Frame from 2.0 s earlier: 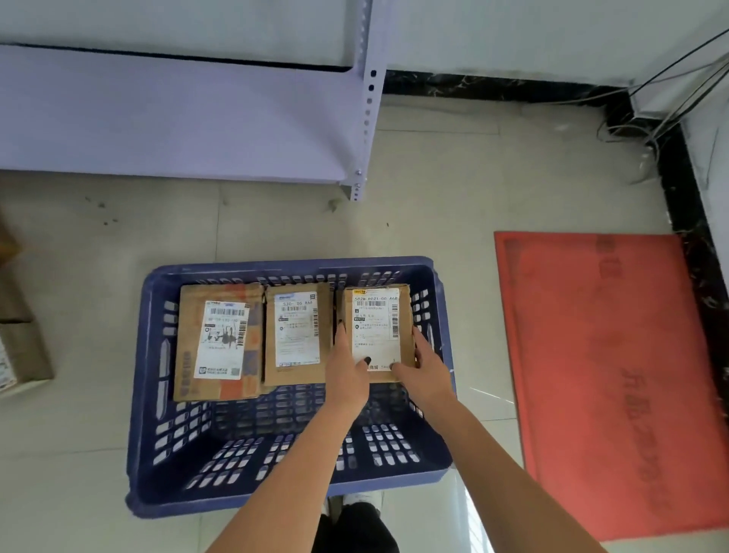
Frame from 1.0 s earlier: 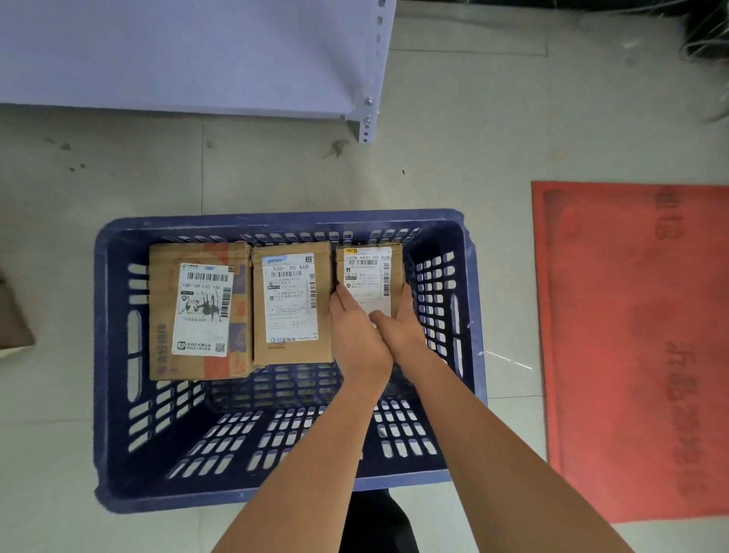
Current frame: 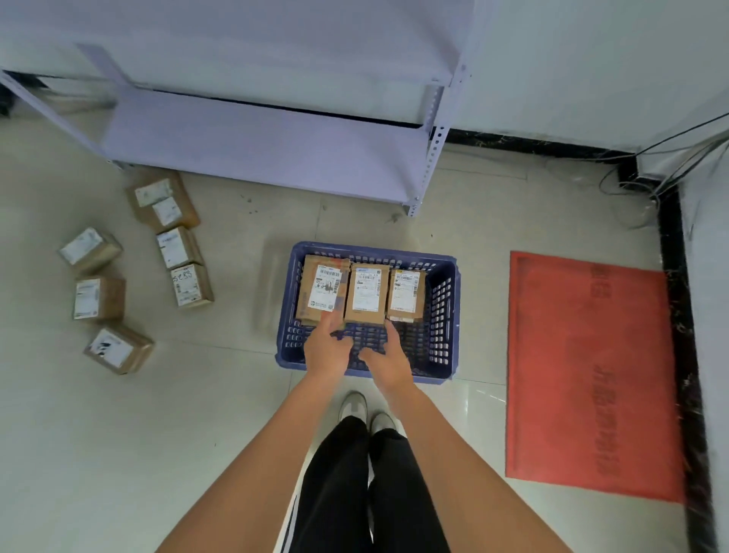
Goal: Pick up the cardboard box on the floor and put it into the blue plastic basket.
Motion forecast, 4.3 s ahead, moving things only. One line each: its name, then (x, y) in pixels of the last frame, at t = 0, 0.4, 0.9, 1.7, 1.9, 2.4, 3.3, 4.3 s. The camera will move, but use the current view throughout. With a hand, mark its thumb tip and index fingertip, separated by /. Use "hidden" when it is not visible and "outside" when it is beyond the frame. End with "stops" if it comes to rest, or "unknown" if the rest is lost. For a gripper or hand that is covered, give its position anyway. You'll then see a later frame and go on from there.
cardboard box with yellow-cornered label: (99, 299) (99, 299) (99, 299) (99, 299) (99, 299) (99, 299) (84, 279) (346, 327)
left hand: (343, 336)/(337, 308) (316, 415)/(295, 377) (80, 410)/(71, 374) outside outside (56, 312)/(53, 302) (86, 292)/(75, 275) (343, 344)/(332, 316)
right hand: (360, 351)/(385, 321) (319, 431)/(359, 379) (92, 415)/(154, 358) outside outside (62, 312)/(85, 295) (75, 292)/(108, 271) (344, 346)/(367, 322)

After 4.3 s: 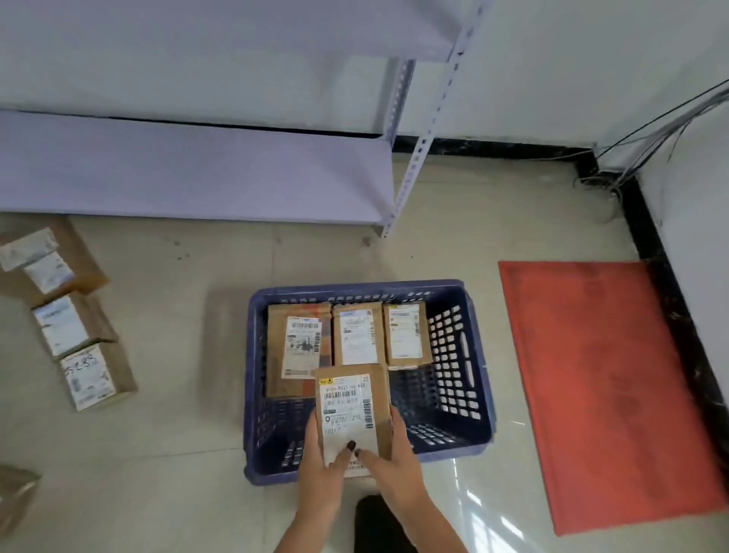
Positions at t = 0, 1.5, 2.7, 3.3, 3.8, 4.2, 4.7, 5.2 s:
cardboard box with yellow-cornered label: (352, 416) (426, 395) (419, 400) stops
left hand: (352, 445)/(325, 402) (422, 417)/(405, 381) (416, 411)/(400, 396) (401, 410)/(383, 387) (333, 464)/(311, 424) outside/(232, 468) outside outside
right hand: (356, 452)/(380, 400) (423, 418)/(444, 391) (419, 411)/(440, 401) (426, 422)/(437, 408) (383, 451)/(389, 412) (330, 552)/(351, 454) outside outside

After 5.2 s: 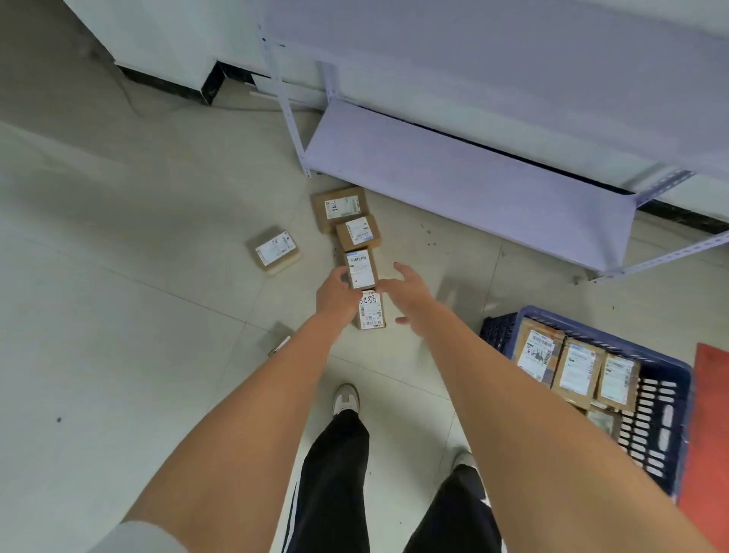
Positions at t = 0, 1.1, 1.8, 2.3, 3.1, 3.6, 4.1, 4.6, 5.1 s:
cardboard box with blue-cornered label: (360, 269) (356, 265) (494, 287) (647, 379) (599, 433) (600, 436) (624, 441) stops
left hand: (358, 288)/(347, 267) (354, 280)/(349, 271) (485, 303)/(480, 281) (652, 396)/(642, 377) (611, 453)/(599, 437) (615, 452)/(601, 435) (600, 433)/(583, 412) (548, 377)/(542, 363) (405, 318)/(405, 305)
right hand: (376, 286)/(384, 265) (362, 274)/(369, 267) (491, 314)/(507, 304) (667, 409)/(680, 397) (620, 457)/(631, 446) (631, 460)/(644, 447) (656, 453)/(659, 439) (580, 391)/(585, 379) (426, 320)/(434, 304)

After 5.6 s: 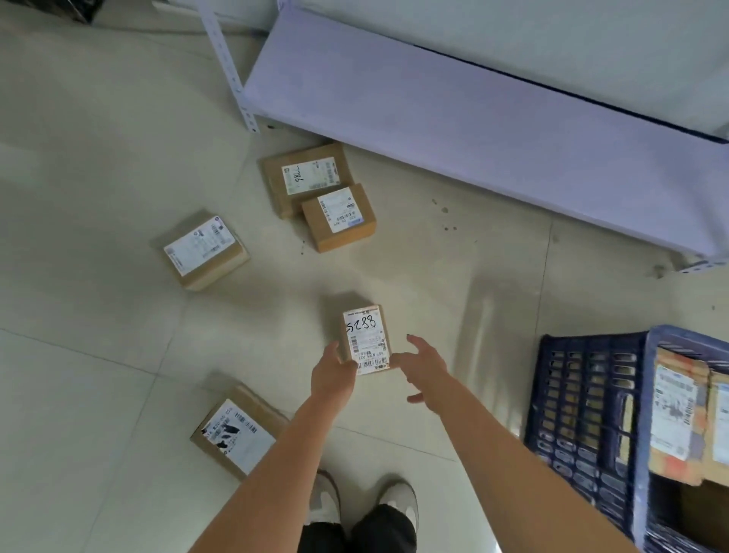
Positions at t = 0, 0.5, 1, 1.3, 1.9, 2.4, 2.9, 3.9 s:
small cardboard box marked 5288: (366, 339) (371, 342) (484, 338) (645, 372) outside outside (638, 503) (624, 488)
left hand: (348, 360)/(336, 337) (364, 334)/(364, 320) (483, 356)/(468, 292) (653, 395)/(627, 316) outside outside/(720, 513) (632, 514)/(598, 474) (628, 500)/(592, 466)
right hand: (393, 358)/(407, 331) (367, 369)/(378, 350) (495, 377)/(506, 343) (670, 432)/(675, 390) outside outside (681, 533)/(668, 513) (658, 514)/(649, 498)

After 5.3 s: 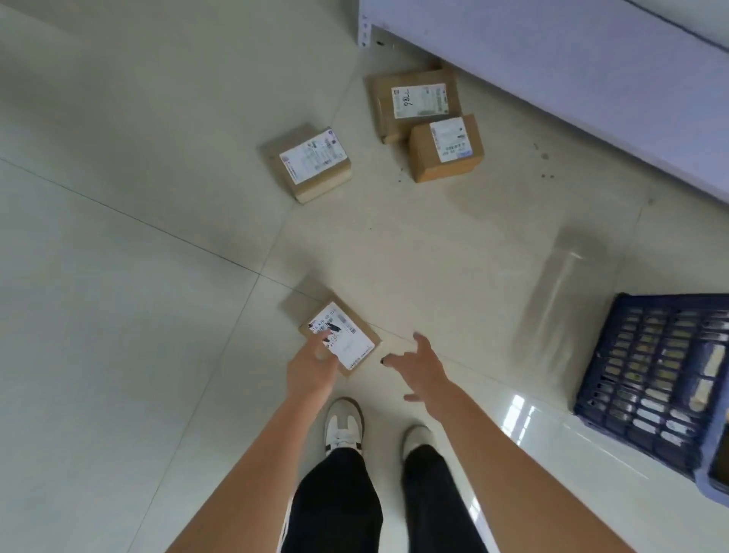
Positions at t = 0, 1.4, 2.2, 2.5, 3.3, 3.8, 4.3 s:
cardboard box with black-scribbled label: (341, 335) (709, 287) outside outside (698, 450) (667, 438) (694, 445)
left hand: (328, 353)/(327, 329) outside outside outside outside/(727, 430) (711, 447)/(672, 416) outside/(705, 438)
right hand: (380, 357)/(411, 330) outside outside outside outside outside outside

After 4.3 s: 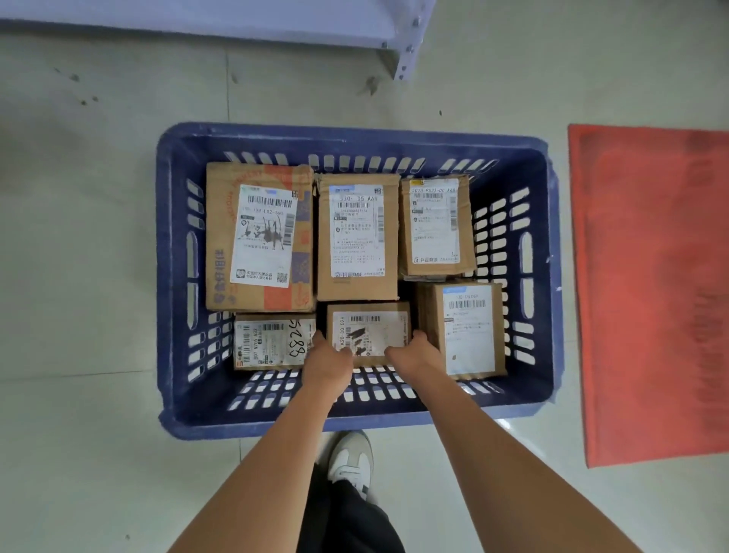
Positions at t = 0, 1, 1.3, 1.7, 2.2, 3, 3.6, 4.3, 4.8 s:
cardboard box with black-scribbled label: (368, 333) (391, 331) (391, 331) (391, 331) (391, 331) (391, 331) (391, 331) (391, 331) hidden
cardboard box with purple dot on label: outside outside outside outside outside outside (233, 379) (273, 360) (376, 347)
left hand: (341, 347)/(321, 331) outside outside outside outside outside (179, 399)/(174, 353) (232, 370)/(221, 337) (330, 381)/(328, 355)
right hand: (391, 351)/(412, 333) outside outside outside outside outside (256, 450)/(304, 377) (292, 416)/(328, 361) (390, 384)/(414, 359)

